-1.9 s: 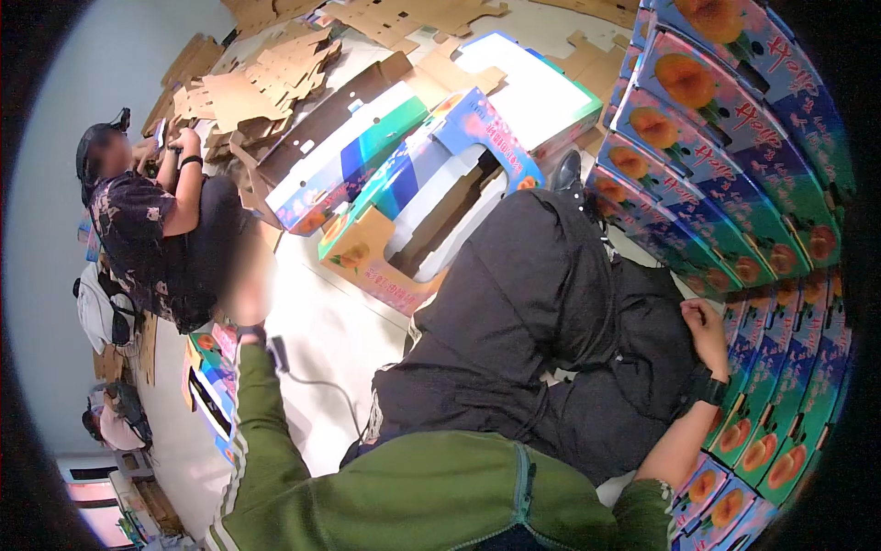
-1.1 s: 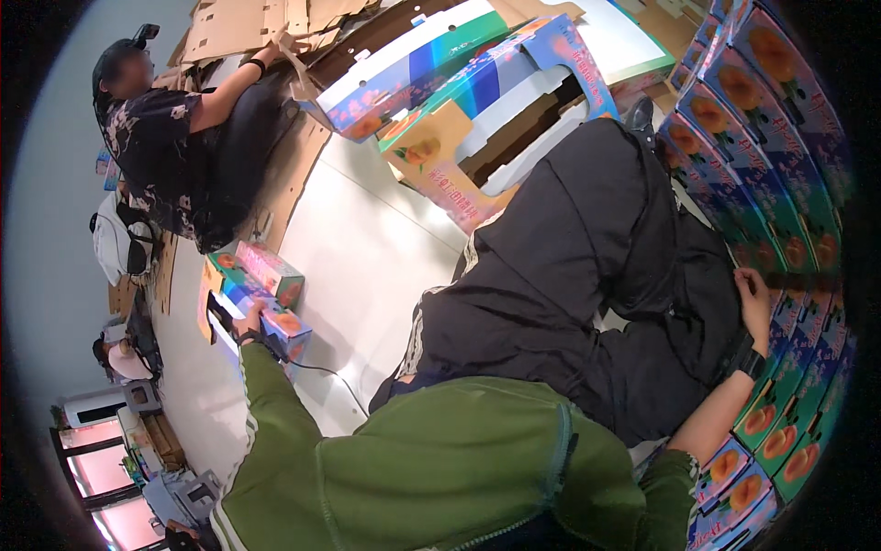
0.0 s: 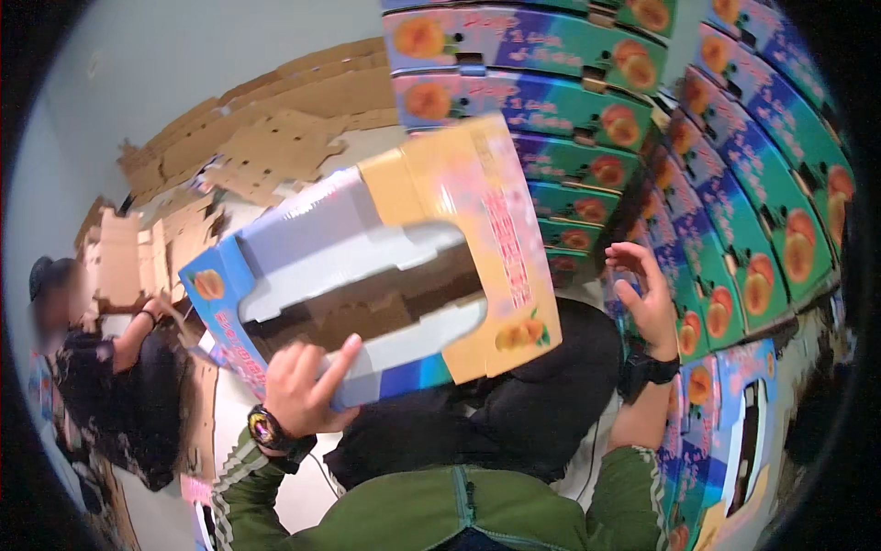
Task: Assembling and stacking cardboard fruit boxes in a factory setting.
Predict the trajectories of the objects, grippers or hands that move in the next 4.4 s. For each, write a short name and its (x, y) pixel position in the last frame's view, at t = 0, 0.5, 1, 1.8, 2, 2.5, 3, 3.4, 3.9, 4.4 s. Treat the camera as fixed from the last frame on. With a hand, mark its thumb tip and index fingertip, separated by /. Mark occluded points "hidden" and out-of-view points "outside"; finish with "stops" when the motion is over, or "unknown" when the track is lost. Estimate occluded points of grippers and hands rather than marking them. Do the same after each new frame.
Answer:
peach-print cardboard fruit box: (374, 273) (464, 307) (487, 281) (509, 297) (513, 297) (542, 326) (489, 332) (452, 182) outside outside
left hand: (349, 403)/(353, 338) (421, 413)/(449, 374) (439, 406)/(462, 348) (492, 298)/(479, 251) (511, 296)/(503, 260) (416, 297)/(408, 255) (329, 436)/(348, 328) (231, 222)/(278, 179) unknown
right hand: (615, 282)/(616, 249) (578, 413)/(604, 329) (620, 399)/(643, 333) (546, 455)/(605, 368) (590, 425)/(659, 356) (653, 402)/(682, 357) (678, 333)/(652, 190) (804, 196)/(710, 114) unknown

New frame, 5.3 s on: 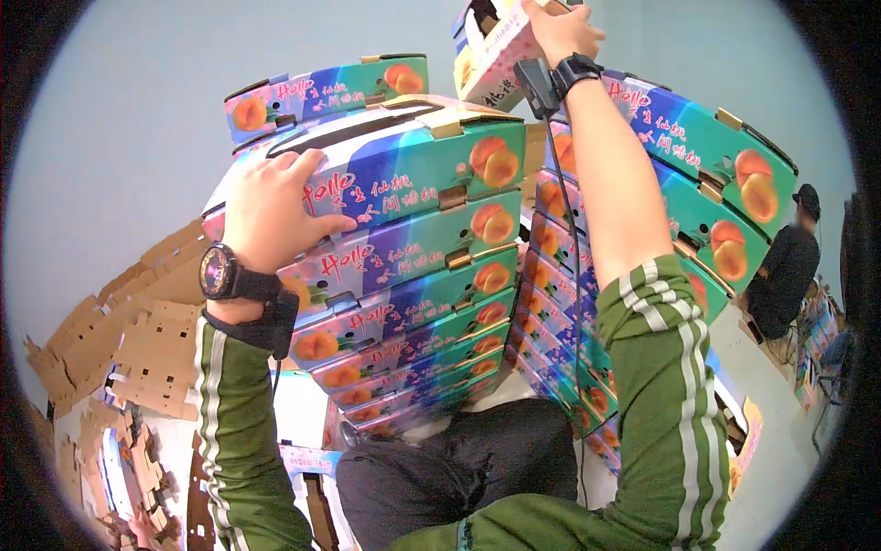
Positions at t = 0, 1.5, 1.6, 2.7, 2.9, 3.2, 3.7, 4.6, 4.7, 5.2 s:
left hand: (345, 224)/(317, 157) (323, 229)/(311, 152) (323, 229)/(311, 152) (320, 229)/(306, 153) (322, 230)/(306, 153) (324, 232)/(305, 153) (324, 228)/(307, 149) (334, 217)/(309, 153) (330, 215)/(306, 151) (322, 219)/(302, 153)
right hand: (531, 5)/(590, 11) (515, 104)/(526, 101) (515, 106)/(526, 103) (508, 167)/(513, 165) (510, 160)/(515, 159) unknown

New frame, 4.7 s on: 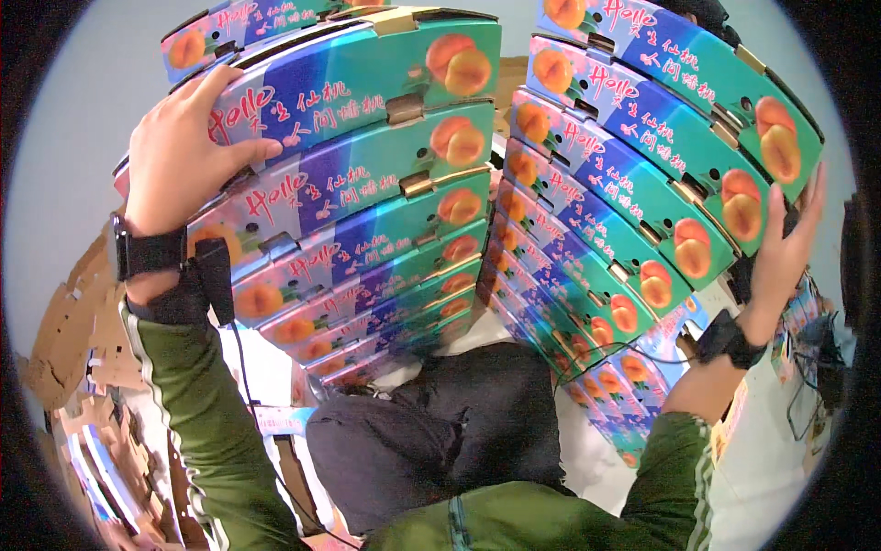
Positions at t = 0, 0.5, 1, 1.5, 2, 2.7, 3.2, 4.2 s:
peach-print cardboard fruit box: (286, 461) (286, 461) (286, 461) (286, 461) (286, 461) (286, 461) (286, 461) (246, 506)
left hand: (261, 143)/(232, 73) (252, 149)/(230, 78) (237, 157)/(216, 84) (229, 149)/(198, 84) (375, 377)/(366, 379) (390, 393)/(381, 393) (294, 511)/(296, 517) outside
right hand: (776, 182)/(813, 165) (486, 203)/(479, 178) (458, 228)/(444, 222) (501, 209)/(496, 204) (453, 81)/(406, 4) (414, 108)/(393, 38) (482, 368)/(476, 366) (521, 403)/(515, 401)

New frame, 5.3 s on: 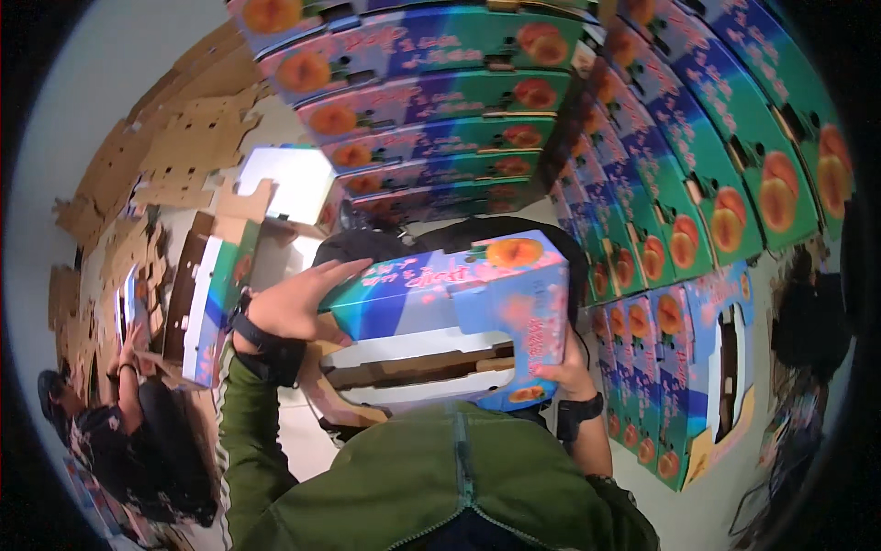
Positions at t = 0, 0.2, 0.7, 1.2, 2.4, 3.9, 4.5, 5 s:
peach-print cardboard fruit box: (440, 328) (435, 328) (437, 312) (396, 374) outside hidden hidden hidden
left hand: (346, 350)/(364, 264) (313, 355)/(299, 253) (327, 357)/(327, 314) (295, 339)/(255, 278) (348, 320)/(337, 303) (353, 279)/(347, 284) (348, 288)/(341, 291) (242, 318)/(230, 311)
right hand: (537, 375)/(547, 303) (548, 391)/(561, 321) (552, 368)/(566, 314) (609, 457)/(674, 281) unknown

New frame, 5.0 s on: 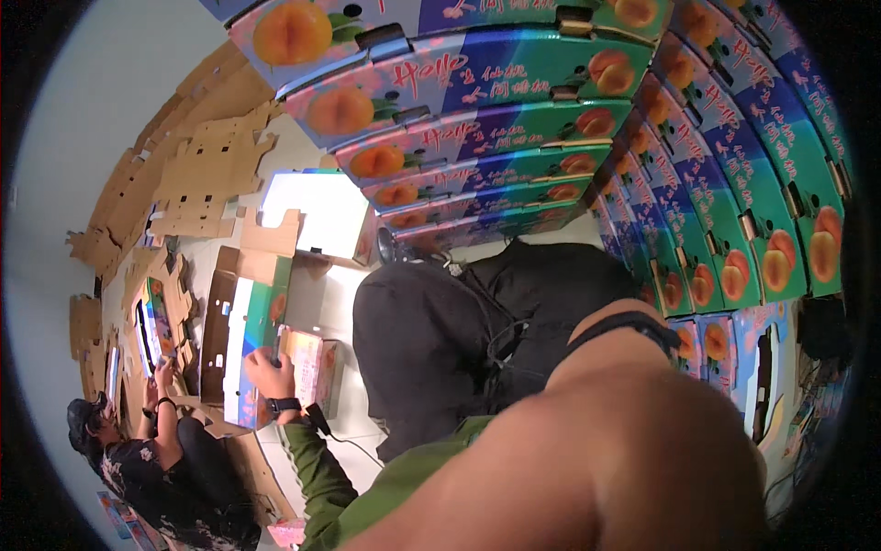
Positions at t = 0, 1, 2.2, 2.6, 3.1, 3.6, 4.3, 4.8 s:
half-folded open fruit box: (248, 331) (187, 289) (216, 199) stops
peach-print cardboard fruit box: (308, 372) (308, 372) (267, 361) (271, 373) (218, 372) (268, 382) (470, 478) (498, 420)
left hand: (279, 357)/(265, 351) (219, 304)/(183, 298) (334, 350)/(310, 342) (333, 377)/(286, 359) (205, 478)/(196, 458) (265, 538)/(258, 522) (325, 514)/(374, 510) (324, 493)/(363, 475)
right hand: outside (526, 318)/(522, 314) (539, 343)/(532, 335) (545, 363)/(537, 353) (545, 359)/(536, 350) (580, 347)/(549, 324) (614, 301)/(567, 300) (677, 364)/(643, 331)

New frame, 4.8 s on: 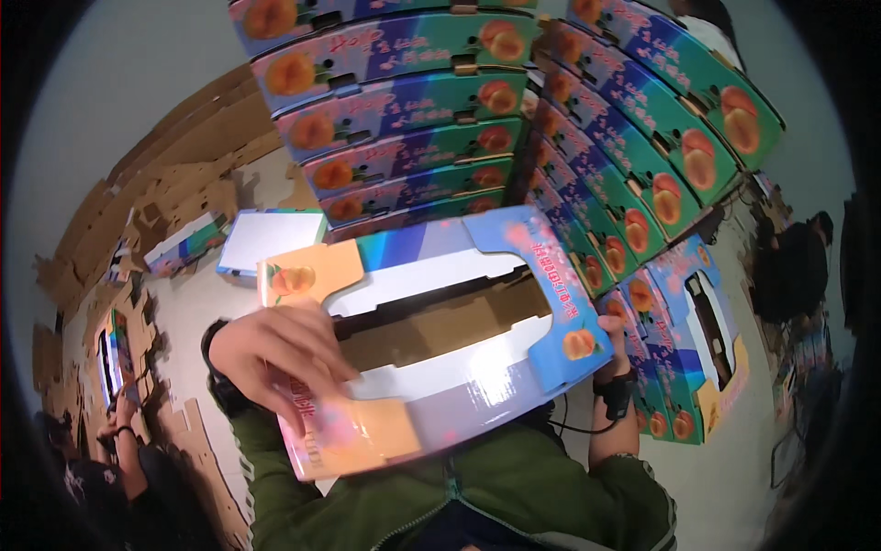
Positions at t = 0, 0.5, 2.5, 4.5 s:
peach-print cardboard fruit box: (434, 337) (450, 314) (733, 254) hidden
left hand: (287, 433)/(323, 395) (302, 384)/(327, 363) (522, 385)/(541, 356) (475, 351)/(464, 364)
right hand: (602, 315)/(567, 302) (571, 291)/(543, 296) (740, 436)/(755, 428) unknown

